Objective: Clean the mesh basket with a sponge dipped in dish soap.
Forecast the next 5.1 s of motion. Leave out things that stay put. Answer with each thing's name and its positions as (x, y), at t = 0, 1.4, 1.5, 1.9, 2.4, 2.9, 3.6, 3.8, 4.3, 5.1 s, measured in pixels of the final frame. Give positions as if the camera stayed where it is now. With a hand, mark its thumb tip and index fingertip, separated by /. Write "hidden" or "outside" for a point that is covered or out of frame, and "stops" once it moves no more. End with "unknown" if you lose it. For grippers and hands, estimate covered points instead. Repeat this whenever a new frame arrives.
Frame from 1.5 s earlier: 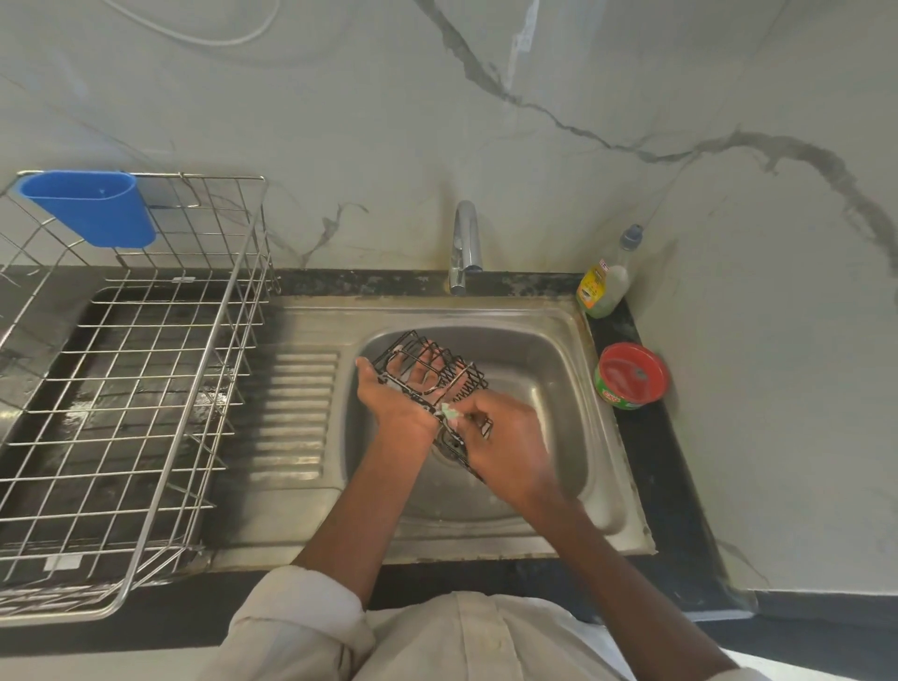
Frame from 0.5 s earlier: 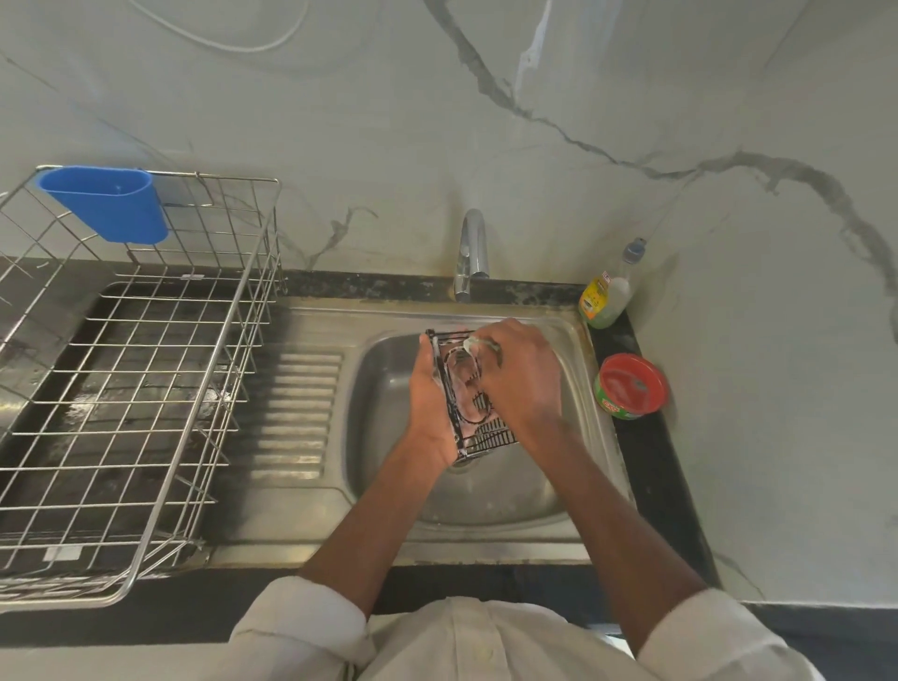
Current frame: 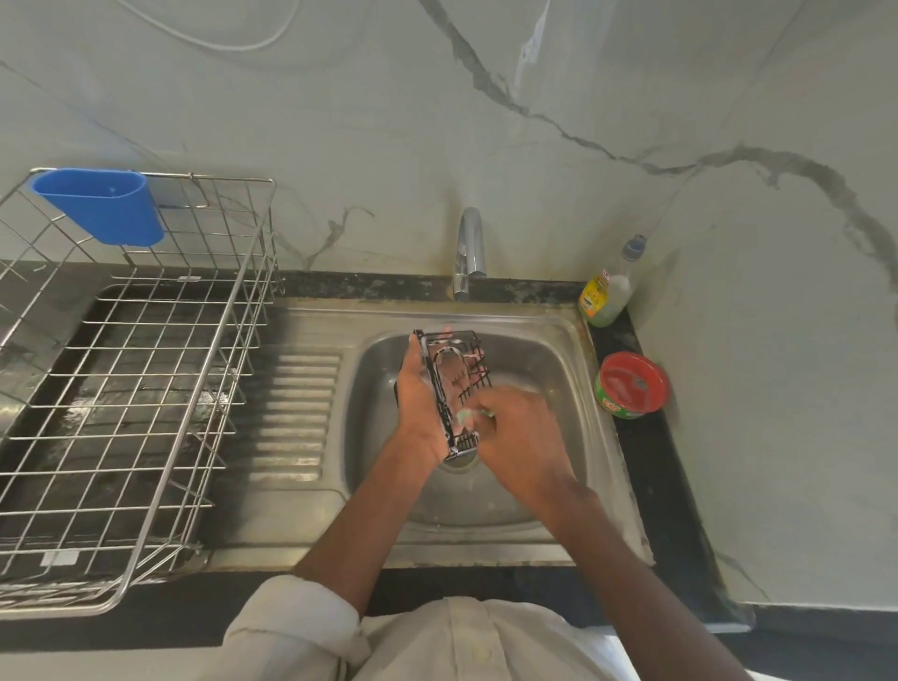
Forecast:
black wire mesh basket: (455, 393) (483, 399) (482, 401) (474, 397) (482, 394) (467, 395) (471, 400) (456, 392) (475, 394) (463, 394)
small green sponge: (467, 417) (491, 340) (509, 336) (472, 352) (497, 357) (490, 387) (494, 371) (479, 393) (491, 334) (486, 393)
left hand: (425, 336)/(470, 342) (468, 347)/(512, 357) (465, 347)/(508, 356) (472, 338)/(508, 343) (443, 336)/(489, 337) (425, 335)/(476, 346) (424, 336)/(491, 348) (420, 337)/(477, 340) (449, 337)/(494, 347) (419, 335)/(485, 347)
right hand: (479, 420)/(464, 413) (515, 338)/(496, 325) (518, 339)/(505, 322) (493, 358)/(479, 342) (519, 374)/(499, 360) (500, 379)/(489, 371) (496, 370)/(488, 352) (501, 392)/(482, 381) (506, 332)/(489, 326) (510, 412)/(494, 405)

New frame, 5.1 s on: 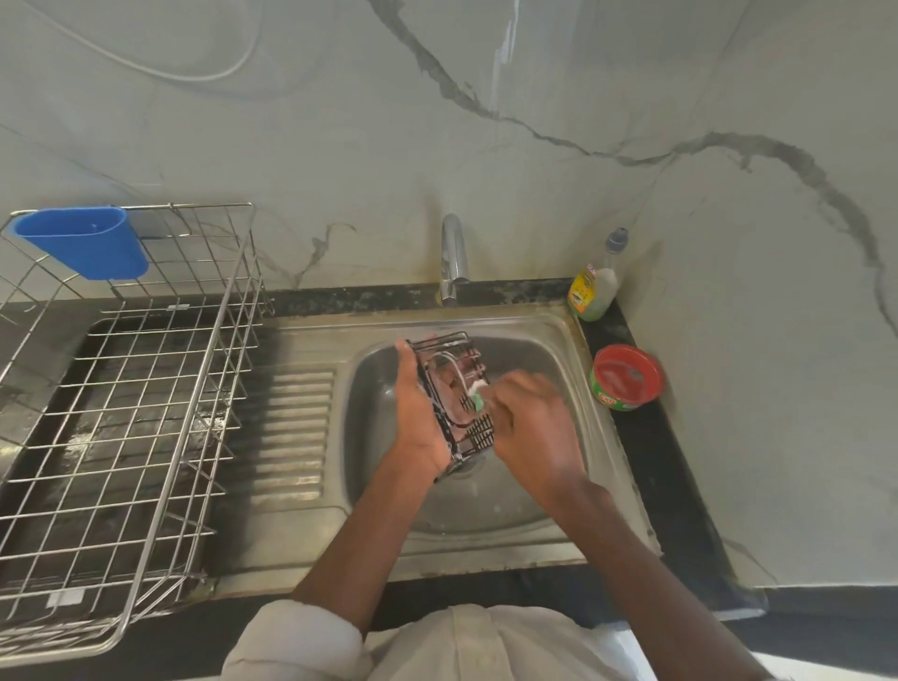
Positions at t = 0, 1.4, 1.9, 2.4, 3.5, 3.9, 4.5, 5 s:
black wire mesh basket: (455, 400) (443, 419) (457, 412) (443, 410) (461, 422) (441, 400) (446, 392) (435, 396)
small green sponge: (477, 397) (463, 414) (438, 350) (483, 391) (456, 412) (425, 385) (410, 372) (468, 348)
left hand: (407, 345)/(474, 351) (378, 378)/(430, 368) (411, 352)/(493, 364) (433, 354)/(464, 362) (420, 399)/(465, 396) (393, 372)/(446, 367) (394, 358)/(452, 360) (398, 349)/(447, 361)
right hand: (502, 414)/(485, 409) (499, 428)/(484, 427) (463, 356)/(446, 347) (493, 400)/(485, 383) (472, 423)/(446, 393) (448, 388)/(430, 360) (437, 380)/(416, 370) (483, 360)/(462, 344)

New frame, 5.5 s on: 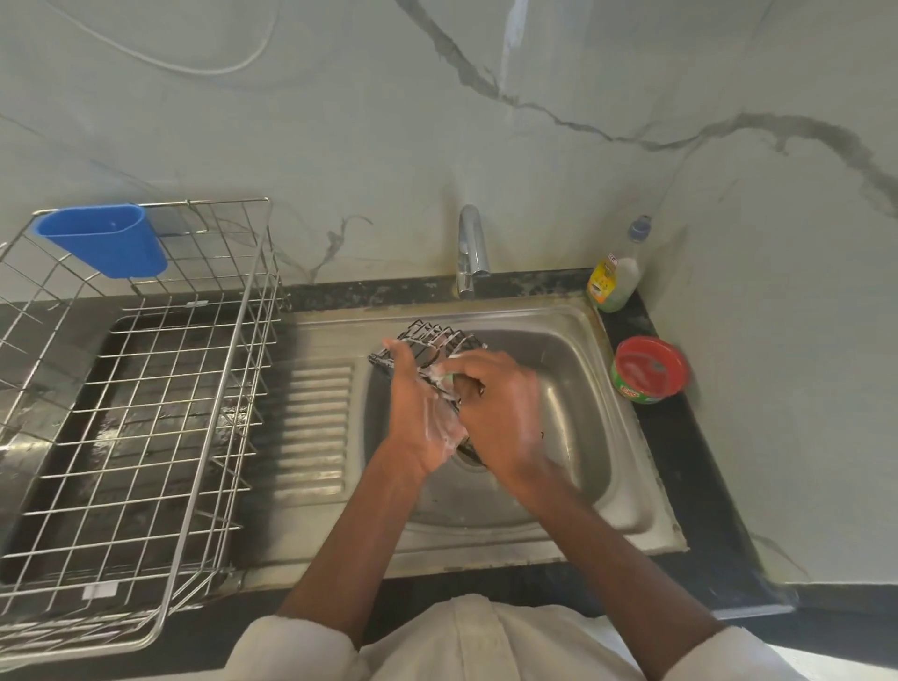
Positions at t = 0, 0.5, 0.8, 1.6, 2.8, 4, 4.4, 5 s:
black wire mesh basket: (457, 382) (476, 396) (482, 395) (491, 407) (455, 402) (465, 389) (479, 396) (486, 389)
small green sponge: (443, 376) (463, 354) (479, 360) (467, 355) (535, 413) (488, 370) (462, 398) (467, 386)
left hand: (395, 341)/(477, 357) (385, 351)/(451, 352) (394, 347)/(458, 353) (398, 347)/(459, 354) (379, 373)/(408, 367) (405, 342)/(433, 346) (407, 346)/(442, 350) (403, 340)/(454, 344)
right hand: (473, 377)/(445, 366) (485, 360)/(464, 341) (507, 363)/(483, 340) (478, 373)/(458, 362) (544, 429)/(524, 408) (496, 389)/(480, 372) (490, 408)/(464, 396) (487, 383)/(477, 368)

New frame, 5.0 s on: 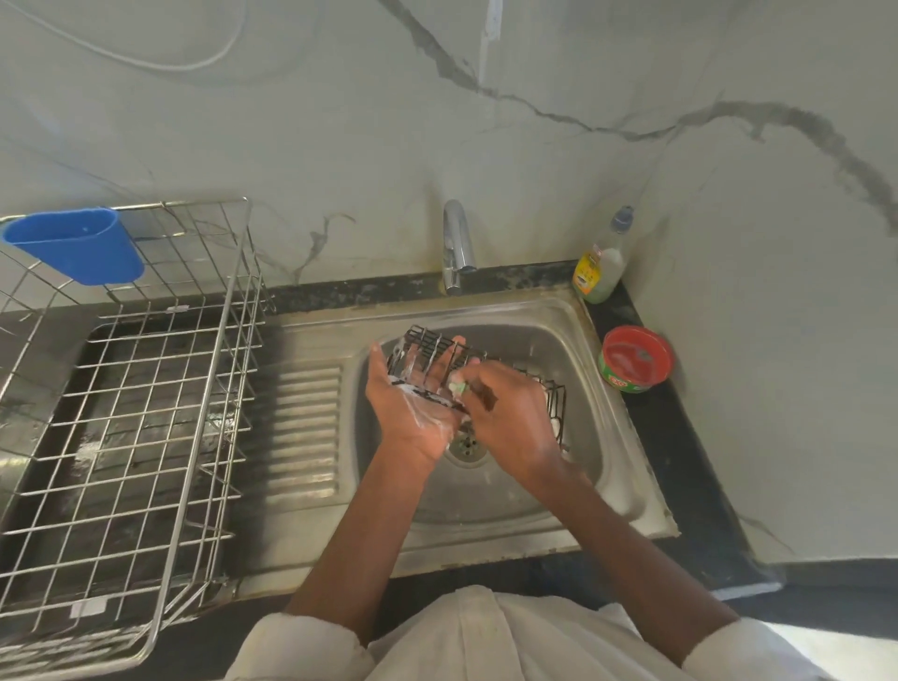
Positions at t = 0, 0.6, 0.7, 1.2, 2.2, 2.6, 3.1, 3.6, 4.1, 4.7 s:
black wire mesh basket: (477, 386) (469, 391) (470, 391) (477, 391) (465, 397) (468, 399) (459, 392) (447, 389) (452, 399) (464, 400)
small green sponge: (457, 385) (504, 390) (479, 395) (452, 398) (495, 362) (483, 366) (516, 394) (493, 401) (461, 418) (533, 388)
left hand: (392, 340)/(443, 342) (415, 354)/(432, 349) (407, 356)/(419, 350) (413, 363)/(425, 358) (405, 369)/(421, 354) (403, 371)/(420, 357) (395, 372)/(409, 358) (383, 371)/(397, 362) (380, 377)/(398, 365) (403, 349)/(420, 356)
right hand: (477, 380)/(467, 366) (512, 408)/(493, 389) (495, 424)/(474, 407) (476, 410)/(456, 398) (518, 383)/(494, 368) (502, 387)/(478, 374) (537, 405)/(512, 384) (511, 424)/(482, 401) (481, 422)/(459, 411) (538, 394)/(529, 382)

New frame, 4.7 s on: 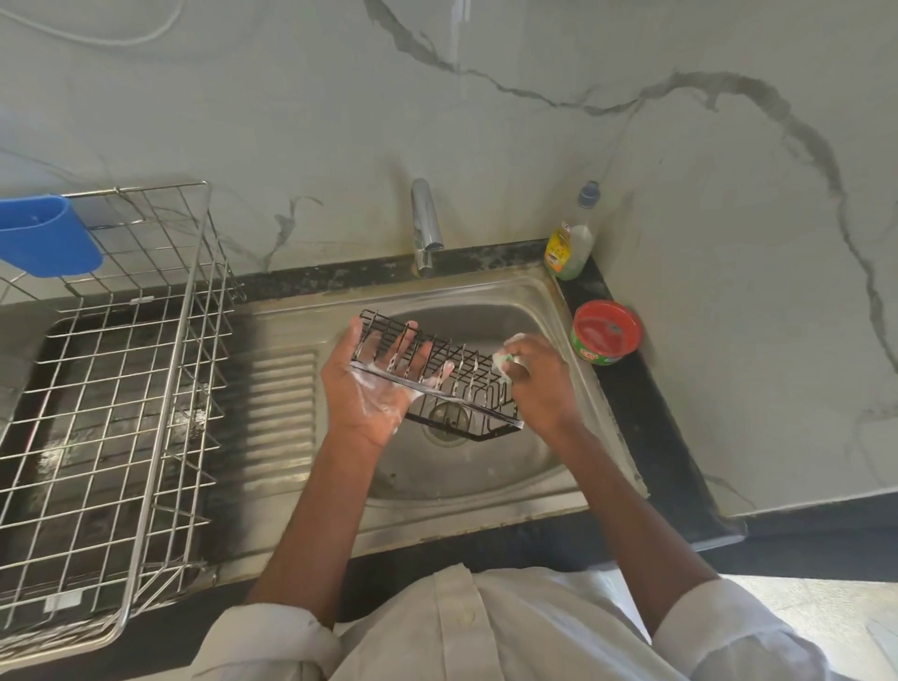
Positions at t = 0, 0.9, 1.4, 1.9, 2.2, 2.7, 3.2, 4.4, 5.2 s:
black wire mesh basket: (435, 375) (414, 365) (407, 374) (392, 378) (394, 385) (408, 385) (407, 380) (443, 406) (420, 373)
small green sponge: (504, 361) (451, 364) (414, 372) (432, 397) (416, 407) (446, 374) (449, 368) (483, 373) (450, 339)
left hand: (371, 326)/(390, 333) (366, 342)/(405, 327) (382, 345)/(439, 356) (355, 348)/(416, 351) (346, 361)/(405, 356) (357, 362)/(407, 352) (356, 356)/(399, 340) (369, 345)/(424, 365) (353, 332)/(432, 331)
right hand: (509, 366)/(500, 355) (483, 378)/(450, 351) (429, 369)/(410, 354) (448, 407)/(421, 396) (450, 407)/(424, 396) (462, 393)/(438, 381) (474, 381)/(454, 370) (478, 380)/(481, 377) (449, 342)/(450, 341)

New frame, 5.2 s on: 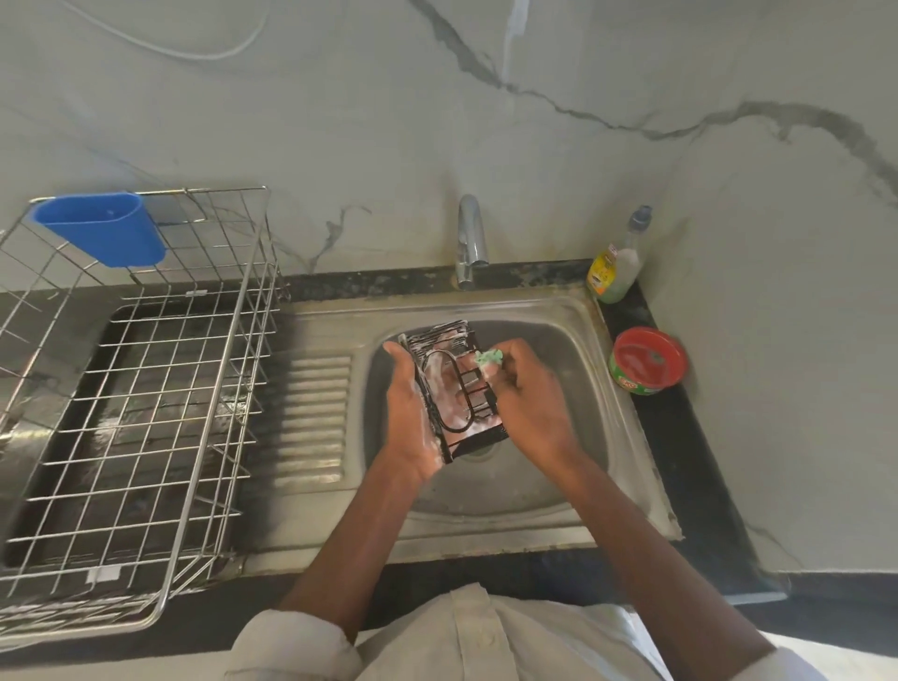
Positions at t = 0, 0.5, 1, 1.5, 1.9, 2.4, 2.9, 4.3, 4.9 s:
black wire mesh basket: (456, 389) (453, 395) (466, 404) (469, 401) (469, 401) (459, 397) (450, 397) (433, 400) (462, 394)
small green sponge: (490, 358) (460, 371) (493, 367) (486, 373) (492, 350) (498, 394) (439, 356) (447, 430) (468, 347)
left hand: (394, 343)/(470, 347) (412, 341)/(481, 352) (417, 342)/(474, 356) (420, 343)/(483, 359) (423, 340)/(477, 353) (408, 346)/(470, 353) (425, 340)/(480, 358) (372, 344)/(436, 356) (412, 336)/(477, 354)
right hand: (489, 361)/(490, 360) (484, 387)/(463, 371) (507, 379)/(485, 347) (502, 375)/(477, 354) (494, 345)/(486, 328) (496, 405)/(488, 391) (453, 375)/(429, 358) (470, 429)/(449, 422) (479, 355)/(467, 353)

